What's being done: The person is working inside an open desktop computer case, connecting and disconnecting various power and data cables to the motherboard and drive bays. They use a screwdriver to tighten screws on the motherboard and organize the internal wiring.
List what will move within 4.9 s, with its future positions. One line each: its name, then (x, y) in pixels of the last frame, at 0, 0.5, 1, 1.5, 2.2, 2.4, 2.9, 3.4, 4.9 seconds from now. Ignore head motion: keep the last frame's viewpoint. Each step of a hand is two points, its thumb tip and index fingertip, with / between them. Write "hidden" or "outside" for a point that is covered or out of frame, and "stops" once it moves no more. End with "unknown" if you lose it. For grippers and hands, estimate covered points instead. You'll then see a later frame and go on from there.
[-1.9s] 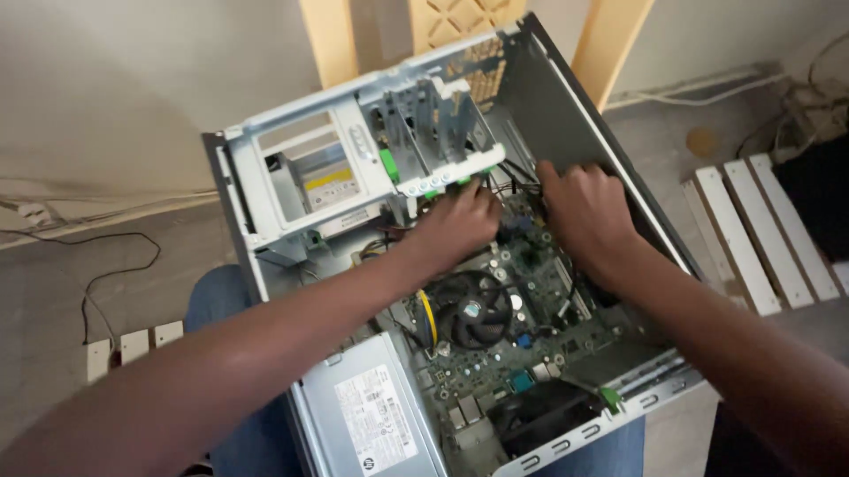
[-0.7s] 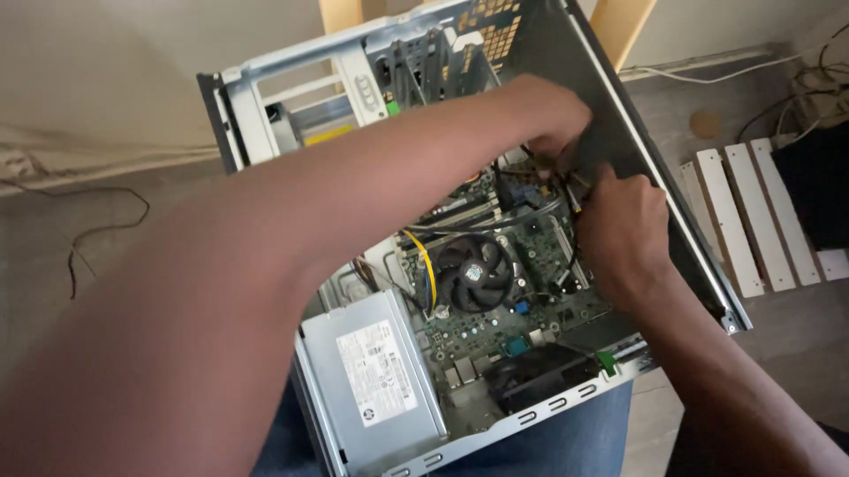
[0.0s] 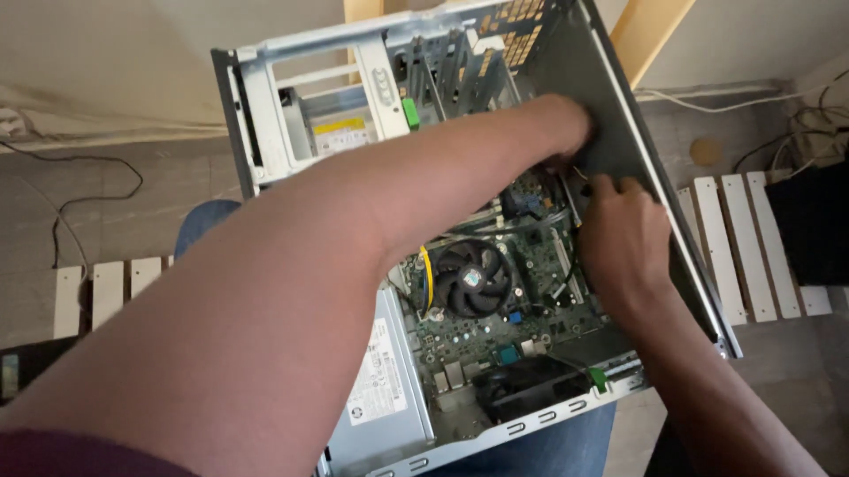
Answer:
multicolored power cable with black connectors: (578, 174) (575, 186) (573, 198) (583, 212) (568, 197) (585, 222) (576, 215) (589, 219) (586, 226)
left hand: (570, 155)/(569, 146) (556, 140)/(555, 138) (560, 153)/(562, 141) (574, 149)/(567, 156) (588, 248)/(559, 263) (542, 257)/(525, 273) (550, 343)/(545, 328) (554, 305)/(548, 288) (425, 384)/(442, 376)
right hand: (604, 212)/(600, 193) (605, 240)/(600, 223) (591, 262)/(600, 252) (594, 278)/(606, 282) (624, 298)/(618, 290) (633, 299)/(625, 289) (620, 301)/(610, 276) (608, 286)/(603, 285) (639, 275)/(617, 277)

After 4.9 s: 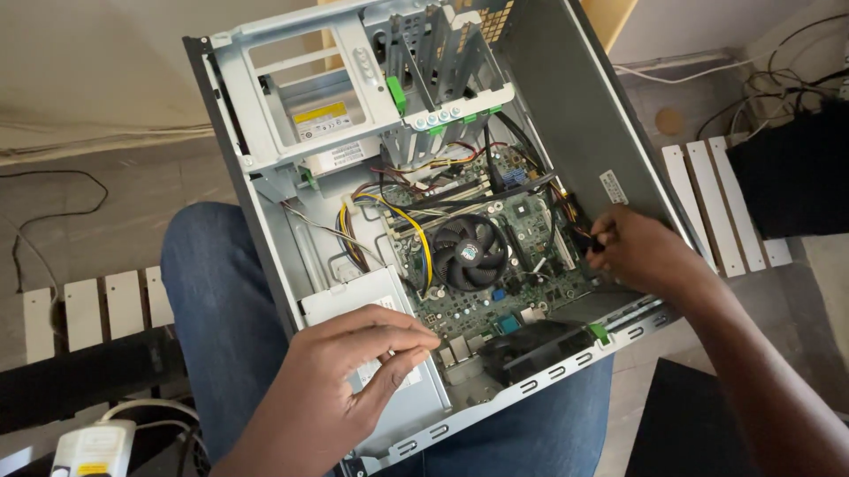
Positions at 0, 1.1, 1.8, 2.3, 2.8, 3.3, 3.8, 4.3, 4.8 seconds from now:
multicolored power cable with black connectors: (560, 199) (577, 195) (588, 189) (576, 204) (583, 196) (582, 186) (592, 175) stops
left hand: (423, 356)/(438, 347) (574, 215)/(588, 186) (582, 202)/(600, 186) (572, 216)/(593, 187) (572, 198)/(547, 234) (514, 240)/(521, 255) (537, 250)/(524, 248) (531, 250)/(523, 246) (521, 277)/(556, 260)
right hand: (612, 240)/(593, 244) (594, 251)/(612, 226) (616, 223)/(613, 209) (600, 201)/(588, 201) (611, 213)/(609, 176) (610, 201)/(617, 177) (617, 206)/(611, 198) (616, 209)/(612, 193) (614, 209)/(614, 203)

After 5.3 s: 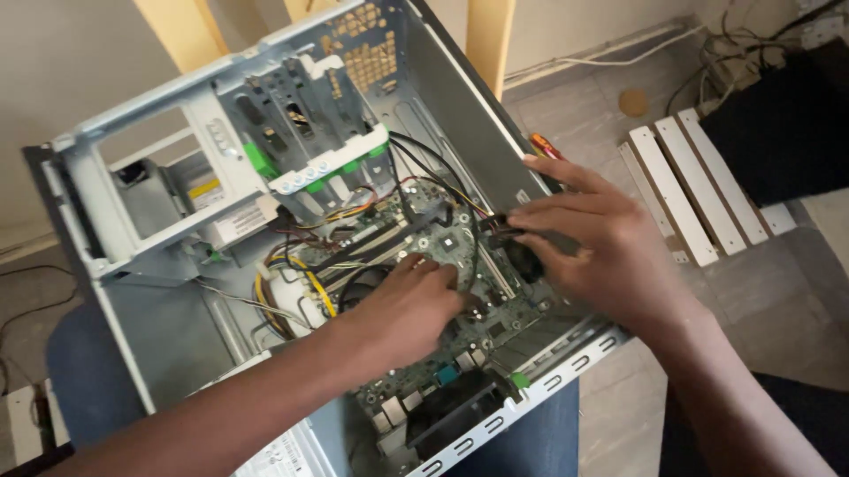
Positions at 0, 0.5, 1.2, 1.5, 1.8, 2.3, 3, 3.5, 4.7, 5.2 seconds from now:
multicolored power cable with black connectors: (478, 212) (480, 219) (473, 203) (468, 204) (473, 201) (487, 207) (488, 214) (469, 203) (494, 207) (488, 195)
left hand: (429, 319)/(472, 307) (477, 242)/(489, 237) (441, 244)/(456, 248) (459, 249)/(462, 242) (481, 234)/(477, 209) (474, 202)/(505, 219) (473, 205)/(501, 221) (457, 207)/(493, 225) (470, 205)/(485, 184) (484, 180)/(476, 176)
right hand: (516, 240)/(510, 222) (515, 235)/(507, 220) (526, 222)/(521, 199) (527, 218)/(518, 201) (529, 214)/(520, 198) (527, 238)/(518, 207) (496, 256)/(509, 242) (497, 219)/(484, 208) (519, 225)/(512, 216) (506, 212)/(502, 214)

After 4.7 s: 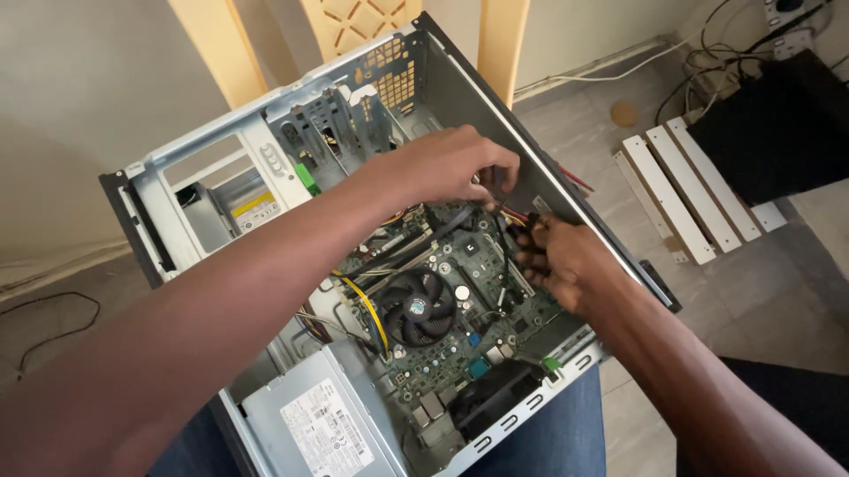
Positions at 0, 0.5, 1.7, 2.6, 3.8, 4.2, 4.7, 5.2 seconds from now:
left hand: (493, 212)/(505, 193) (503, 191)/(494, 187) (504, 194)/(511, 184) (491, 221)/(506, 196) (495, 217)/(500, 197) (496, 216)/(493, 192) (487, 203)/(487, 194) (471, 194)/(472, 185)
right hand: (534, 230)/(526, 223) (521, 219)/(516, 222) (514, 226)/(521, 221) (506, 244)/(520, 231) (542, 260)/(539, 244) (543, 268)/(534, 265) (541, 283)/(530, 287) (531, 312)/(534, 287)

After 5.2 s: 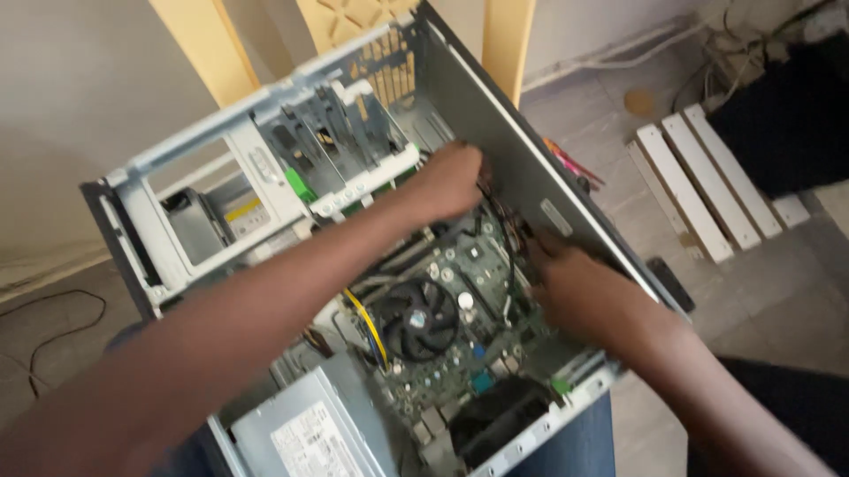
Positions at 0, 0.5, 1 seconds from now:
multicolored power cable with black connectors: (507, 219) (497, 201) (497, 201)
left hand: (478, 189)/(479, 180) (296, 321)/(325, 306) (229, 344)/(257, 327)
right hand: (542, 316)/(545, 288) (588, 342)/(583, 334) (562, 273)/(550, 264)

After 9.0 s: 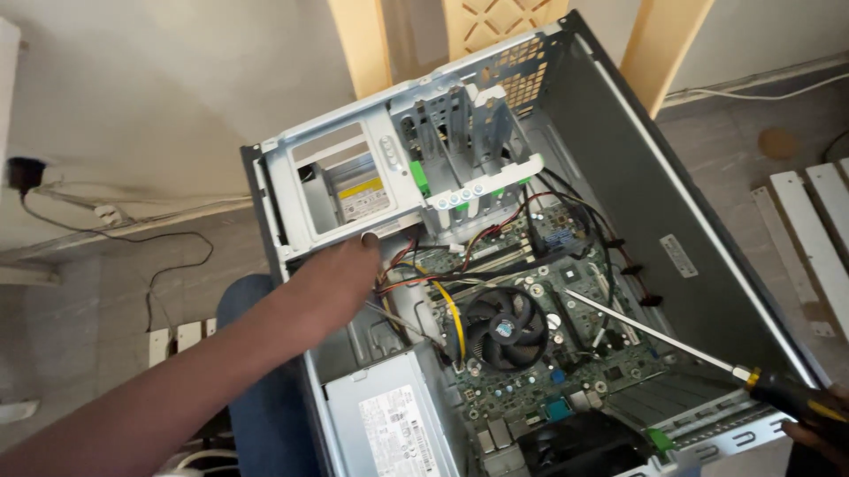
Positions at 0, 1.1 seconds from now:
left hand: (369, 271)/(371, 250) (394, 247)/(397, 253)

